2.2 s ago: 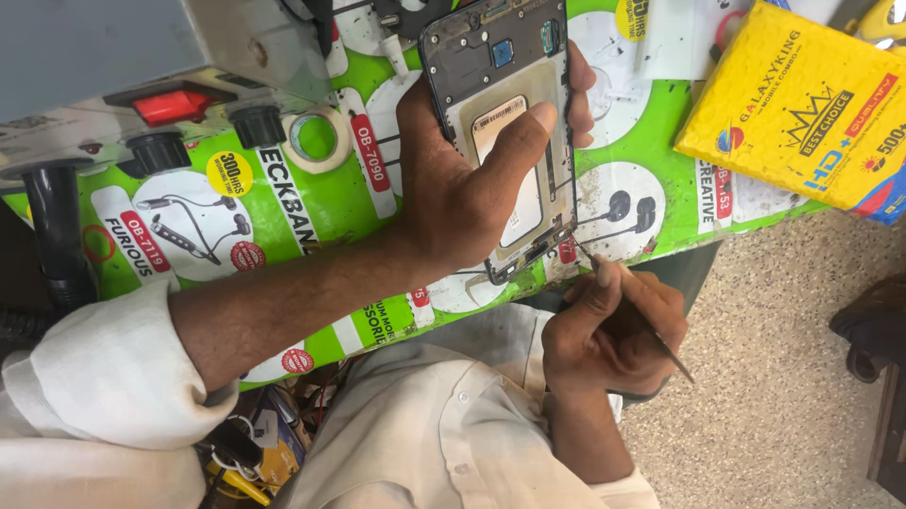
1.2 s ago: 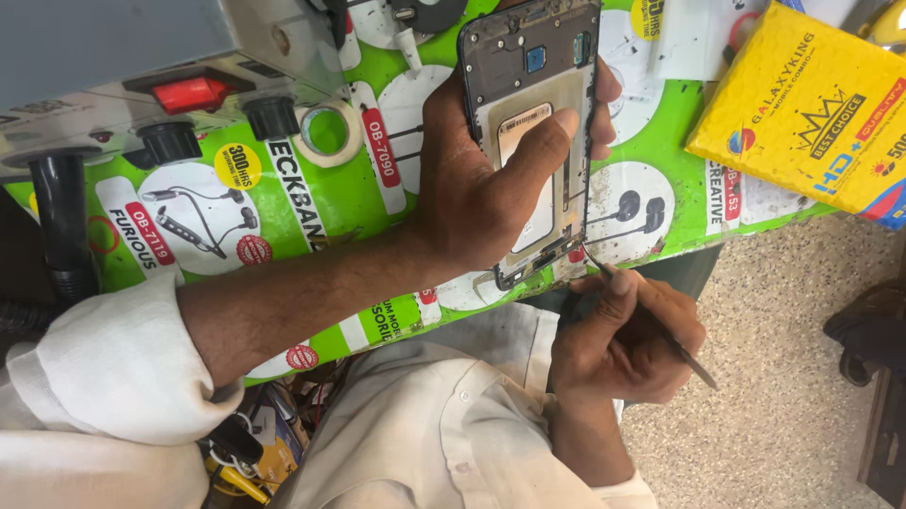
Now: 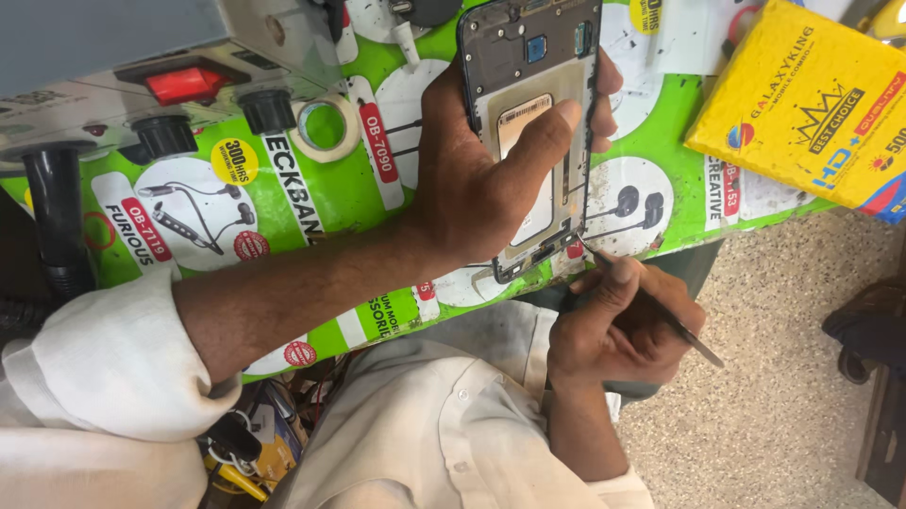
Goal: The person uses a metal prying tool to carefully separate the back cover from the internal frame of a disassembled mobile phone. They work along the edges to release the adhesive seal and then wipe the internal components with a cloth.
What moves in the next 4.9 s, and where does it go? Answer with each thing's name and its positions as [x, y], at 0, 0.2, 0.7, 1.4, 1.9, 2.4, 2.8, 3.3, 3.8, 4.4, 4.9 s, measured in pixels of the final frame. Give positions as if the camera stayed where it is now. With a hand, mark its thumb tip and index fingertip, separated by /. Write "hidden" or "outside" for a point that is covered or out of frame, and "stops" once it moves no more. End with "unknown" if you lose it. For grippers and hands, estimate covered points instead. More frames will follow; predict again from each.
disassembled phone frame: [534, 137] [531, 134] [526, 136] [524, 135] [522, 136] [522, 137] [517, 141] stops
left hand: [570, 113]/[594, 95] [569, 110]/[593, 92] [566, 109]/[588, 96] [562, 108]/[585, 95] [560, 108]/[581, 89] [558, 108]/[579, 90] [552, 114]/[575, 101] stops
right hand: [631, 265]/[647, 276] [636, 267]/[647, 272] [635, 267]/[651, 275] [635, 264]/[649, 271] [637, 274]/[649, 276] [635, 269]/[644, 273] [633, 264]/[649, 272] [626, 270]/[643, 279] [634, 273]/[641, 279] [643, 280]/[651, 283] [625, 276]/[641, 284]

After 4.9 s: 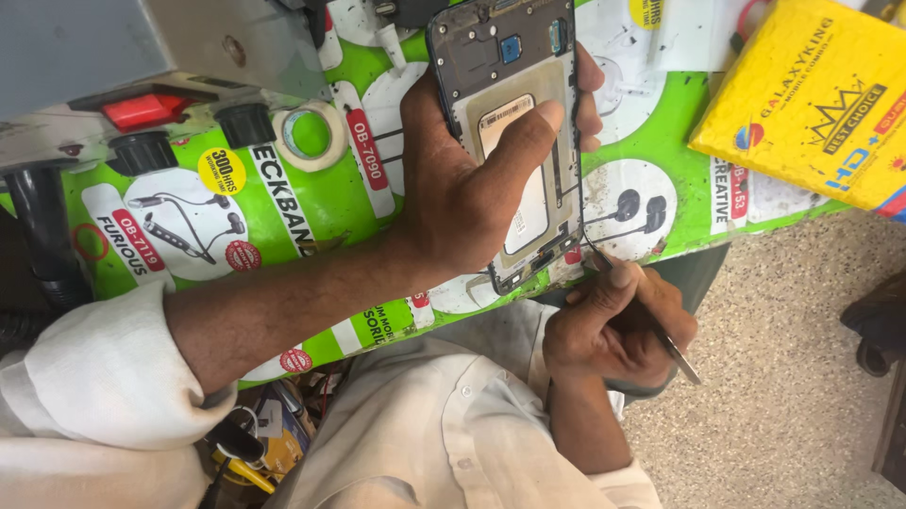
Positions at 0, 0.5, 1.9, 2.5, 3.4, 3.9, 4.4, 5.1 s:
disassembled phone frame: [514, 143] [520, 140] [547, 163] [551, 152] [536, 116] [534, 134] stops
curved metal tweezers (prying tool): [643, 311] [653, 308] [638, 259] [633, 248] [801, 311] [675, 333] [638, 328] [632, 336]
left hand: [552, 116]/[574, 96] [558, 111]/[582, 96] [589, 178]/[596, 47] [590, 171]/[594, 31] [545, 89]/[509, 4] [579, 242]/[633, 89] [555, 272]/[579, 58] [561, 279]/[588, 65]
right hand: [630, 276]/[646, 283] [640, 279]/[654, 283] [589, 235]/[610, 219] [602, 225]/[606, 218] [838, 333]/[739, 289] [669, 304]/[688, 290] [622, 288]/[645, 305] [622, 286]/[637, 309]

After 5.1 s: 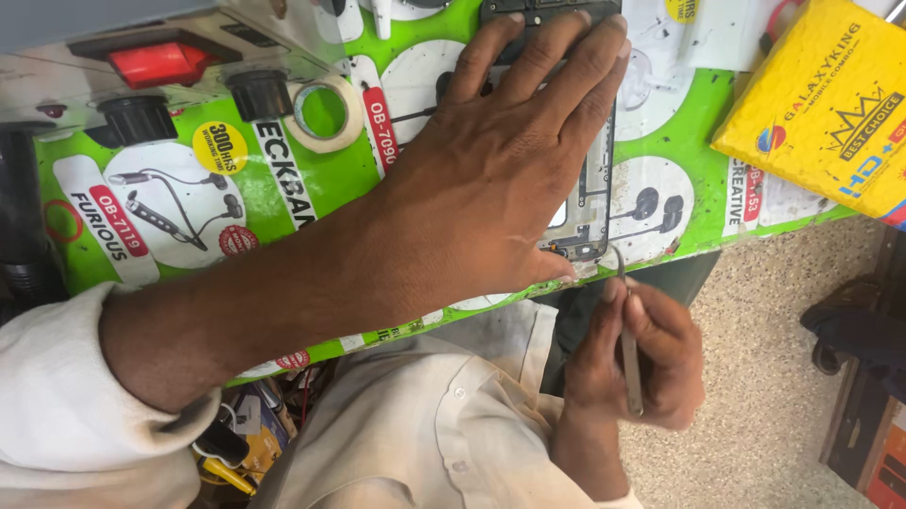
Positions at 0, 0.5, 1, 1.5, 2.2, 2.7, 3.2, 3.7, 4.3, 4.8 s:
disassembled phone frame: [549, 131] [556, 131] [557, 131] [563, 135] [576, 144] [576, 146] [578, 146] [579, 147] [575, 142] [586, 145]
curved metal tweezers (prying tool): [627, 335] [616, 332] [637, 323] [645, 287] [656, 271] [660, 261] [668, 251] [670, 254] [683, 223] [681, 244]
left hand: [564, 277]/[609, 58] [570, 278]/[615, 61] [571, 273]/[601, 72] [574, 268]/[606, 78] [605, 263]/[594, 86] [601, 269]/[620, 102] [601, 263]/[617, 99] [601, 261]/[620, 105] [605, 268]/[617, 106] [610, 265]/[633, 104]
right hand: [618, 286]/[633, 308] [616, 278]/[622, 312] [632, 251]/[645, 283] [633, 225]/[638, 257] [649, 220]/[658, 247] [648, 207]/[655, 242] [656, 196]/[665, 236] [655, 189]/[657, 226] [644, 168]/[664, 199] [659, 164]/[671, 202]

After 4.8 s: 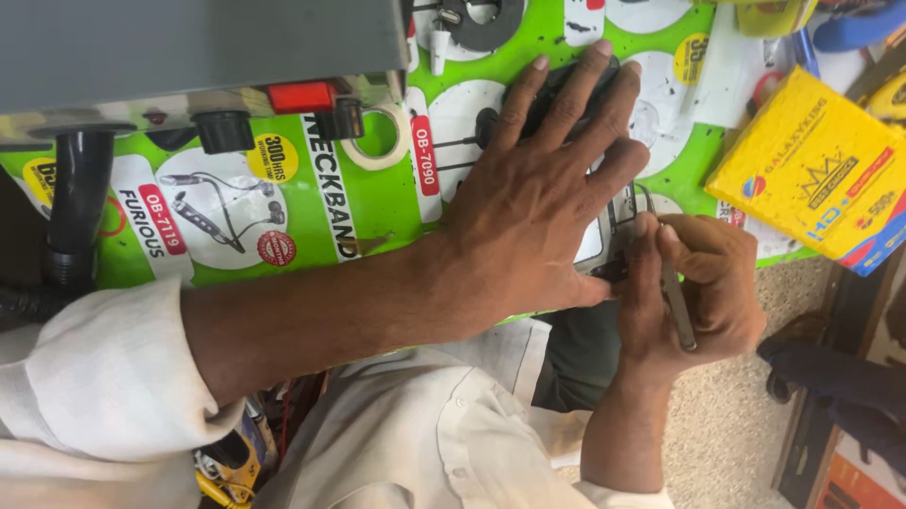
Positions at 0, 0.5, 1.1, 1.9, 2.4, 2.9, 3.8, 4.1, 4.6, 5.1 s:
disassembled phone frame: [587, 178] [580, 178] [584, 183] [582, 181] [579, 188] [584, 220] stops
curved metal tweezers (prying tool): [668, 273] [669, 252] [669, 245] [668, 234] [672, 243] [678, 246] [694, 209] [700, 212] [700, 232] [698, 233]
left hand: [602, 289]/[631, 145] [600, 296]/[627, 142] [583, 251]/[640, 117] [575, 259]/[635, 117] [575, 267]/[674, 77] [575, 295]/[682, 87] [580, 288]/[665, 69] [580, 287]/[658, 66] [576, 284]/[660, 77] [580, 287]/[666, 77]
right hand: [651, 200]/[661, 235] [638, 196]/[654, 233] [648, 189]/[658, 230] [640, 183]/[651, 210] [653, 180]/[663, 218] [650, 192]/[663, 227] [663, 167]/[678, 188] [662, 161]/[675, 179] [675, 180]/[689, 208] [672, 181]/[690, 211]

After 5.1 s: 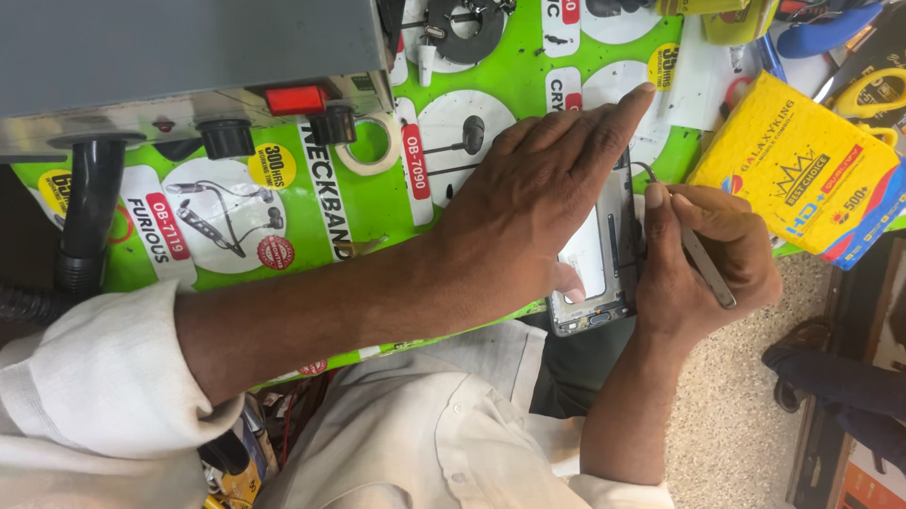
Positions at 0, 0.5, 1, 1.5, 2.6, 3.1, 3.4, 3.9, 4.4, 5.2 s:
disassembled phone frame: [580, 222] [580, 221] [581, 221] [580, 222] [579, 224] [576, 219] [576, 223] [567, 235] stops
curved metal tweezers (prying tool): [687, 235] [684, 233] [686, 225] [691, 230] [681, 235] [688, 228] [790, 275] [692, 182] [602, 96] [602, 96]
left hand: [574, 291]/[642, 85] [576, 289]/[648, 92] [582, 296]/[643, 90] [568, 289]/[642, 83] [574, 294]/[640, 87] [568, 286]/[639, 93] [577, 209]/[642, 73] [514, 302]/[524, 267] [602, 377]/[585, 359] [749, 261]/[733, 239]
right hand: [658, 186]/[677, 214] [654, 193]/[674, 215] [658, 188]/[680, 208] [659, 178]/[682, 199] [650, 184]/[669, 212] [666, 190]/[681, 211] [804, 256]/[782, 243] [633, 178]/[665, 181] [694, 317]/[685, 303] [562, 454]/[594, 413]

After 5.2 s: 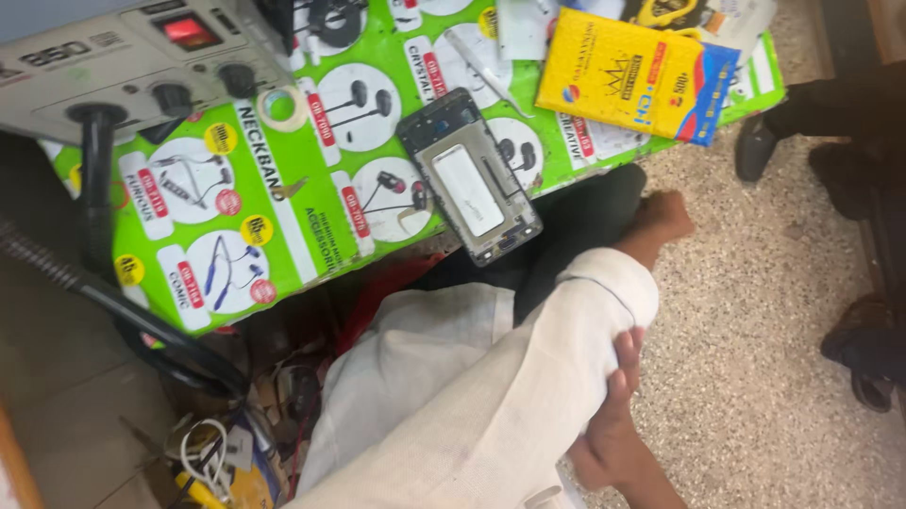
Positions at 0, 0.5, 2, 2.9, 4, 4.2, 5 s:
left hand: [708, 214]/[691, 200] [655, 366]/[680, 352] [554, 358]/[568, 365] [556, 359]/[571, 364] stops
right hand: [564, 433]/[582, 379] [617, 233]/[615, 215] [541, 200]/[570, 189] [560, 189]/[599, 160] [564, 183]/[596, 159] [607, 154]/[613, 153] [573, 202]/[584, 164]

